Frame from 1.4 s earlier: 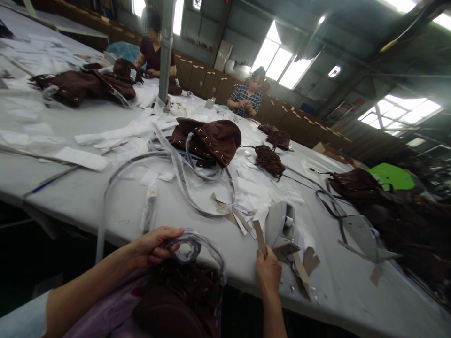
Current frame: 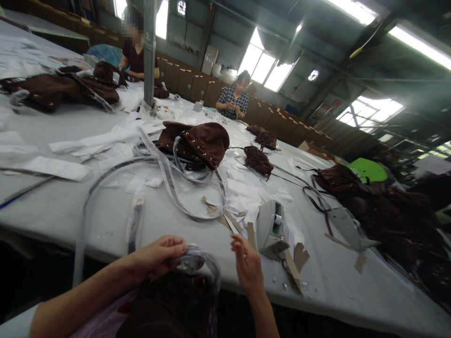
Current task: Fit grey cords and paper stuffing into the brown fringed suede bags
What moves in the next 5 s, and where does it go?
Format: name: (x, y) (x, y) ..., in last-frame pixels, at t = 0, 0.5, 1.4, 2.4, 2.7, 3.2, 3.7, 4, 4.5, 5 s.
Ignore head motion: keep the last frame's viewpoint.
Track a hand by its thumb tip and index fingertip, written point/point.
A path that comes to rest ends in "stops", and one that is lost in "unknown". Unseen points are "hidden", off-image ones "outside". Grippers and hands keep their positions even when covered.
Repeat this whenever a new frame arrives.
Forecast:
grey plastic-wrapped cord: (193, 260) (188, 254) (201, 261) (202, 262) (195, 261) (191, 270) (196, 272) (199, 275) (189, 268) (187, 268)
long brown and white paper strip: (252, 238) (251, 256) (180, 304) (187, 291) (180, 275) (179, 287) (183, 269) (189, 267) (178, 263) (159, 259)
left hand: (191, 244)/(183, 255) (186, 236)/(180, 247) (194, 249)/(195, 257) (193, 255)/(188, 262) (188, 249)/(183, 257) (193, 270)/(185, 277) (194, 275)/(190, 282) (195, 283)/(193, 287) (189, 275)/(180, 280) (192, 251)/(184, 270)
right hand: (237, 242)/(231, 237) (252, 248)/(252, 248) (194, 273)/(190, 289) (195, 264)/(196, 264) (209, 286)/(211, 268) (204, 267)/(198, 264) (199, 263)/(204, 247) (207, 271)/(199, 253) (199, 263)/(195, 274) (205, 266)/(190, 258)

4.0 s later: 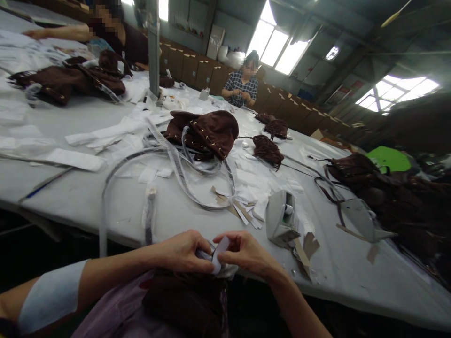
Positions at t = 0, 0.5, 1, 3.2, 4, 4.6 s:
grey plastic-wrapped cord: (214, 260) (204, 254) (203, 254) (211, 254) (215, 251) (216, 251)
long brown and white paper strip: (220, 252) (207, 251) (209, 246) (210, 241) (211, 246) (207, 248)
left hand: (211, 267)/(209, 270) (204, 260)/(196, 264) (207, 238)/(200, 256) (206, 236)/(198, 252) (213, 245)/(204, 252) (209, 247)/(205, 260)
right hand: (222, 257)/(213, 241) (213, 249)/(210, 259) (219, 252)/(205, 245) (299, 237)/(295, 240) (219, 254)/(216, 262) (211, 248)/(209, 271)

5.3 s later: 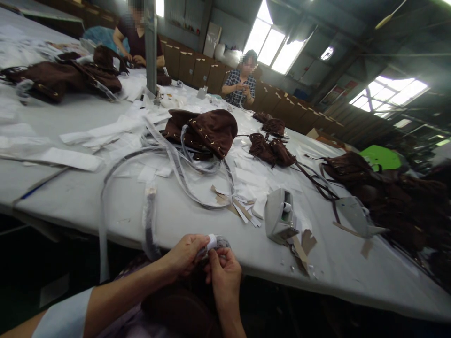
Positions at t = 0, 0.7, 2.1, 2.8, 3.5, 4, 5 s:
grey plastic-wrapped cord: (216, 247) (208, 251) (247, 209) stops
grey plastic-wrapped cord: (149, 219) (149, 219) (149, 219) (174, 162) (185, 196) (194, 207) (192, 194)
brown fringed suede bag: (182, 304) (182, 304) (184, 294) (216, 224) (201, 256) (198, 251) (205, 247)
left hand: (210, 234)/(204, 253) (214, 229)/(211, 246) (165, 247)/(167, 246) (178, 191)/(170, 209) (186, 203)/(180, 218) (186, 222)/(193, 217) (188, 219)/(190, 214)
right hand: (211, 247)/(214, 256) (212, 239)/(202, 223) (198, 267)/(206, 251) (250, 215)/(247, 206) (218, 246)/(220, 249) (219, 201)/(216, 214) (185, 200)/(189, 200)

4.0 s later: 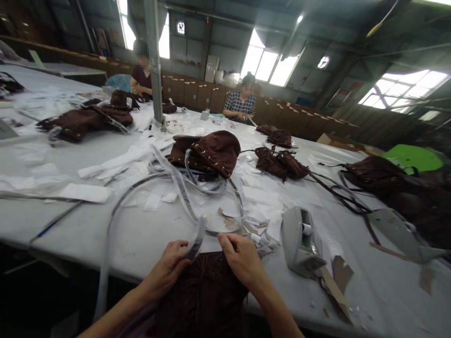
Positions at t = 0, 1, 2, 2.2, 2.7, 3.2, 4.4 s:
grey plastic-wrapped cord: (197, 238) (192, 223) (216, 232) (218, 231) (211, 233) (211, 229) (212, 224)
left hand: (189, 256)/(197, 249) (190, 253)/(193, 247) (189, 255)/(192, 264) (189, 255)/(193, 262) (193, 237)/(194, 213) (216, 226)/(206, 239) (209, 228)/(207, 234)
right hand: (222, 232)/(221, 247) (186, 232)/(191, 231) (240, 200)/(237, 207) (248, 197)/(247, 207) (241, 200)/(237, 210) (263, 214)/(263, 208) (212, 224)/(220, 223)

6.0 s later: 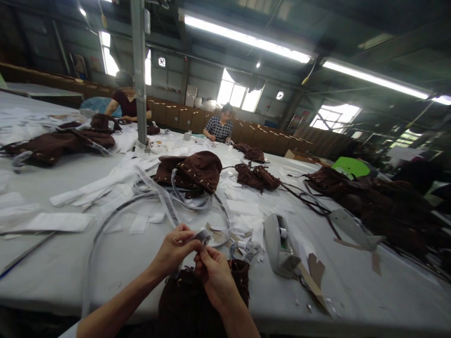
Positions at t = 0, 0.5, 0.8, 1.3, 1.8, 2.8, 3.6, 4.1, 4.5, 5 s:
grey plastic-wrapped cord: (202, 237) (196, 237) (200, 245) (197, 249) (195, 246) (196, 255) (198, 260) (199, 259) (194, 252) (185, 240)
left hand: (201, 242)/(199, 245) (195, 241)/(195, 246) (199, 251)/(197, 255) (200, 252)/(201, 253) (191, 249)/(195, 250) (194, 248)/(200, 253) (197, 254)/(205, 248) (198, 256)/(199, 247) (192, 248)/(195, 245) (183, 235)/(183, 242)

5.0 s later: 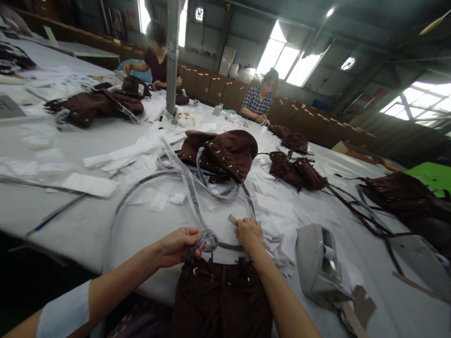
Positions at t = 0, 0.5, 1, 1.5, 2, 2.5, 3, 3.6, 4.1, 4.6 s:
grey plastic-wrapped cord: (205, 242) (206, 243) (207, 239) (211, 243) (215, 244) (218, 249) (225, 258) (235, 265) stops
short brown and white paper strip: (235, 222) (244, 218) (225, 245) (219, 253) (219, 252) hidden hidden hidden hidden hidden
left hand: (204, 236)/(203, 242) (208, 237)/(206, 242) (209, 235)/(209, 235) (209, 239)/(210, 235) (215, 247)/(217, 241) (220, 256)/(218, 248) (223, 263)/(220, 252) (234, 272)/(233, 255) (236, 273)/(225, 265) (233, 275)/(229, 237)
right hand: (239, 225)/(237, 226) (246, 217)/(242, 216) (232, 248)/(228, 250) (225, 256)/(219, 258) (219, 250)/(213, 255) (221, 252)/(216, 256) (230, 273)/(225, 262) (240, 282)/(234, 269) (242, 276)/(231, 268) (236, 268)/(227, 264)

